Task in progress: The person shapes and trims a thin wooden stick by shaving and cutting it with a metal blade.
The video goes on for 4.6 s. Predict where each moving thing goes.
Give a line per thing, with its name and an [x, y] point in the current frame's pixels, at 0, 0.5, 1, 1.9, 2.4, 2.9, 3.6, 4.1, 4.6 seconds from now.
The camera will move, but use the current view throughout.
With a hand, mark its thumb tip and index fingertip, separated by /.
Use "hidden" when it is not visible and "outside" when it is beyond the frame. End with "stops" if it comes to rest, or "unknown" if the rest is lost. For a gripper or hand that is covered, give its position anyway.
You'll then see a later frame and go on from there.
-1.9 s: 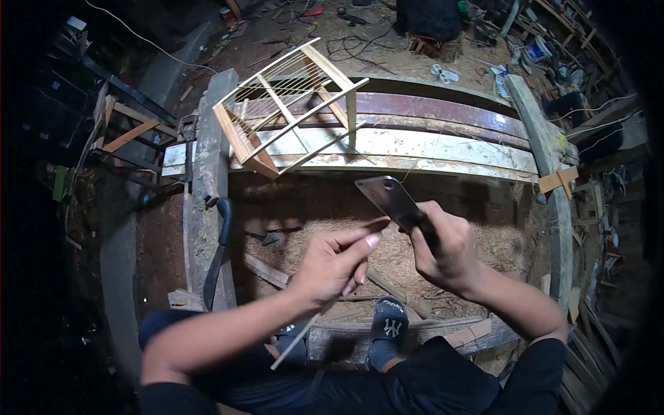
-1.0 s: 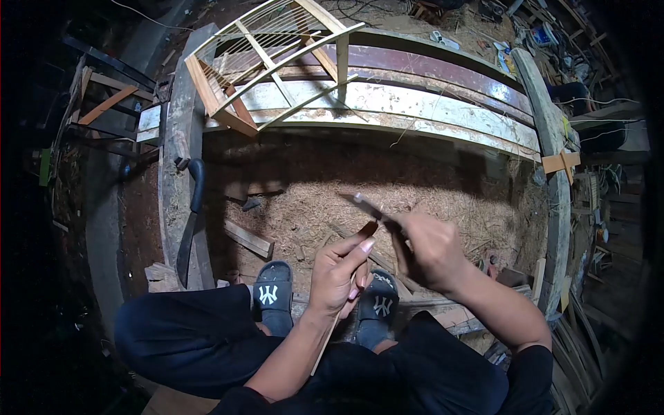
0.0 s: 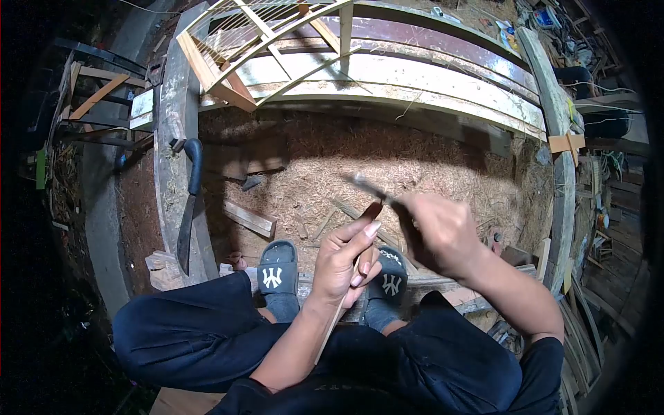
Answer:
metal cleaver knife: [384, 196] [382, 196] [383, 201] [397, 188] [432, 183] [423, 188] [419, 185] [430, 187] [419, 198]
left hand: [368, 226]/[379, 207] [370, 222]/[381, 213] [378, 229]/[385, 210] [380, 228]/[391, 217] [384, 235]/[396, 214] [381, 233]/[395, 215] [383, 235]/[397, 217] stops
right hand: [406, 214]/[405, 206] [404, 214]/[408, 207] [405, 221]/[411, 213] [417, 210]/[417, 201] [430, 191]/[432, 182] [428, 201]/[431, 143] [426, 203]/[421, 146] [439, 202]/[435, 144] [429, 214]/[420, 156]

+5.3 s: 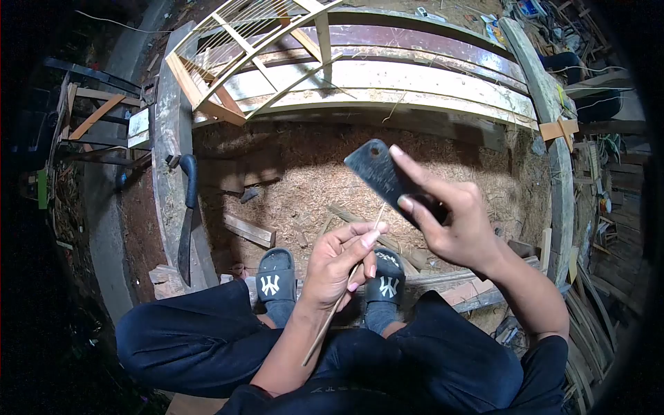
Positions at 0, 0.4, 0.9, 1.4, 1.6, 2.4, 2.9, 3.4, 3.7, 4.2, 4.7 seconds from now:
metal cleaver knife: [399, 189] [408, 183] [406, 188] [402, 195] [401, 196] [393, 209] [396, 204] [396, 210] [406, 192] [410, 192] [415, 187]
right hand: [413, 202]/[396, 147] [417, 201]/[400, 146] [419, 203]/[405, 146] [412, 203]/[396, 151] [415, 212]/[394, 162] [408, 218]/[383, 172] [410, 215]/[390, 166] [415, 224]/[391, 177] [421, 207]/[405, 152] [421, 207]/[404, 157] [427, 200]/[412, 148]

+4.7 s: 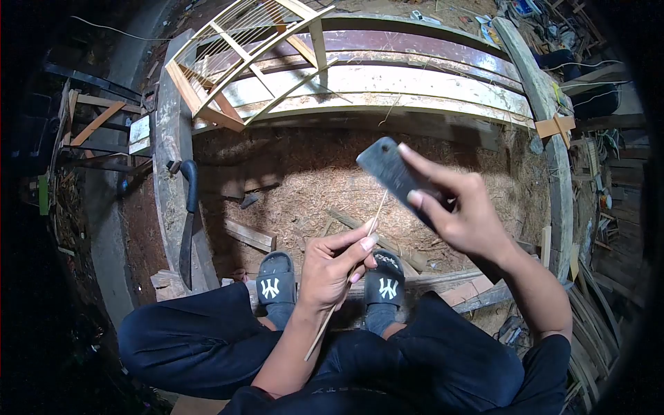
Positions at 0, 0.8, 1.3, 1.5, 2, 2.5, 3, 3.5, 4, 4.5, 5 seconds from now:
metal cleaver knife: [407, 185] [405, 189] [405, 194] [407, 191] [409, 191] [404, 198] [400, 207] [400, 211] [460, 188] [439, 217] [375, 235]
left hand: [370, 241]/[376, 224] [361, 234]/[375, 220] [363, 234]/[378, 221] [364, 234]/[379, 221] [366, 238]/[378, 220] [366, 239]/[381, 223] [367, 239]/[378, 222] [365, 237]/[376, 222] [373, 239]/[382, 222] [360, 232]/[367, 203] [346, 238]/[356, 209]
right hand: [419, 198]/[402, 147] [414, 203]/[405, 147] [415, 207]/[396, 157] [416, 206]/[402, 154] [420, 203]/[405, 153] [417, 212]/[399, 162] [416, 220]/[389, 173] [418, 215]/[398, 168] [457, 161]/[451, 147] [442, 181]/[417, 193] [384, 264]/[372, 228]

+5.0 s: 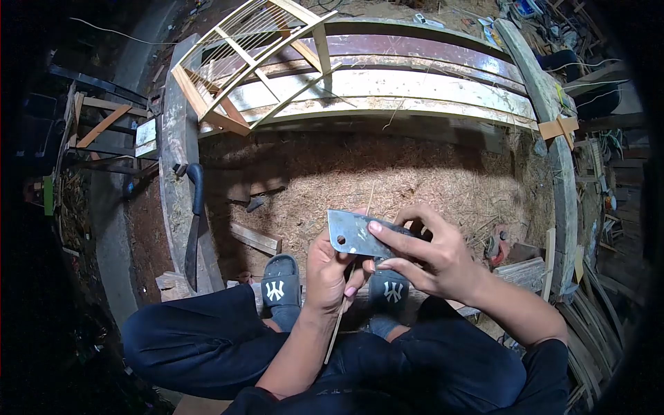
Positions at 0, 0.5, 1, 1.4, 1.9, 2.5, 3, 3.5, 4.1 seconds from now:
metal cleaver knife: [378, 237] [374, 237] [373, 237] [374, 231] [375, 234] [382, 219] [386, 208] [386, 214] [384, 234]
left hand: [349, 239]/[360, 211] [349, 243]/[361, 228] [352, 238]/[362, 212] [354, 245]/[362, 234] [353, 241]/[370, 235] [360, 239]/[375, 223] [358, 241]/[377, 224] [359, 241]/[370, 209] [358, 245]/[372, 221]
right hand: [387, 265]/[374, 229] [389, 260]/[371, 230] [384, 260]/[369, 229] [387, 255]/[372, 222] [385, 259]/[371, 224] [391, 242]/[379, 202] [400, 238]/[383, 201] [400, 237]/[385, 198] [397, 248]/[380, 213]

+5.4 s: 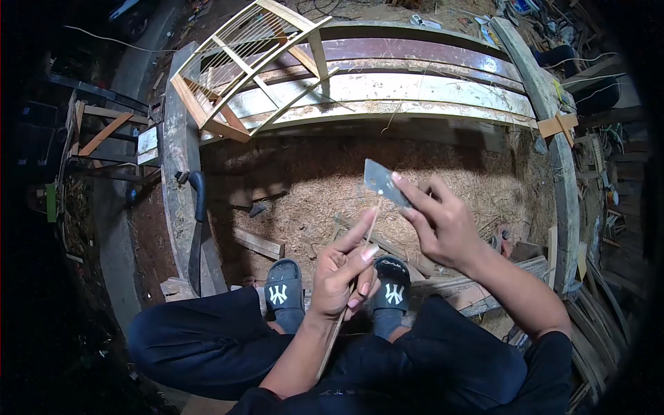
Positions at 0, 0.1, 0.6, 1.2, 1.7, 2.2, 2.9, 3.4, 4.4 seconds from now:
metal cleaver knife: [396, 190] [400, 183] [418, 188] [388, 197] [367, 244] [374, 231] [387, 197] [373, 236] [391, 195]
thin wooden stick: [355, 280] [360, 282] [365, 278] [371, 247] [365, 247] [366, 251] [365, 252] [363, 256] [369, 258]
left hand: [369, 248]/[373, 211] [376, 250]/[380, 213] [380, 246]/[385, 218] [368, 241]/[377, 214] [356, 244]/[369, 223] [364, 245]/[379, 221] [367, 251]/[374, 213] [365, 249]/[372, 211] [375, 247]/[386, 238]
right hand: [405, 217]/[394, 181] [408, 203]/[405, 170] [392, 202]/[394, 206] [388, 222]/[396, 180] [377, 261]/[370, 233] [384, 253]/[379, 226] [395, 225]/[394, 194] [384, 257]/[379, 229] [403, 214]/[405, 184]

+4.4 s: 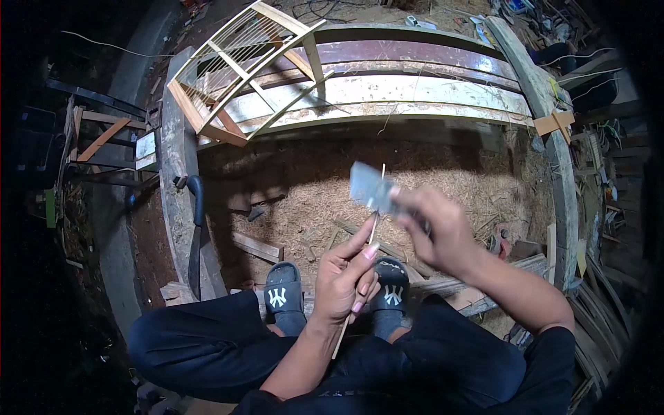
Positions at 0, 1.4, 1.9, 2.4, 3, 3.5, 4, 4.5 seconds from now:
metal cleaver knife: [386, 196] [384, 206] [374, 229] [376, 235] [414, 153] [433, 68] outside outside
thin wooden stick: [365, 259] [360, 265] [358, 264] [358, 265] [362, 226] [290, 136] [170, 42] [172, 51]
left hand: [371, 248]/[382, 240] [363, 256]/[370, 220] [358, 249]/[368, 218] [354, 252]/[373, 233] [365, 236]/[364, 192] [274, 164]/[293, 122] [149, 74]/[168, 47] [150, 70]/[173, 62]
right hand: [398, 216]/[400, 186] [388, 239]/[386, 206] [382, 254]/[379, 222] [392, 254]/[383, 226] [393, 152]/[384, 149] [388, 56]/[377, 76] outside outside

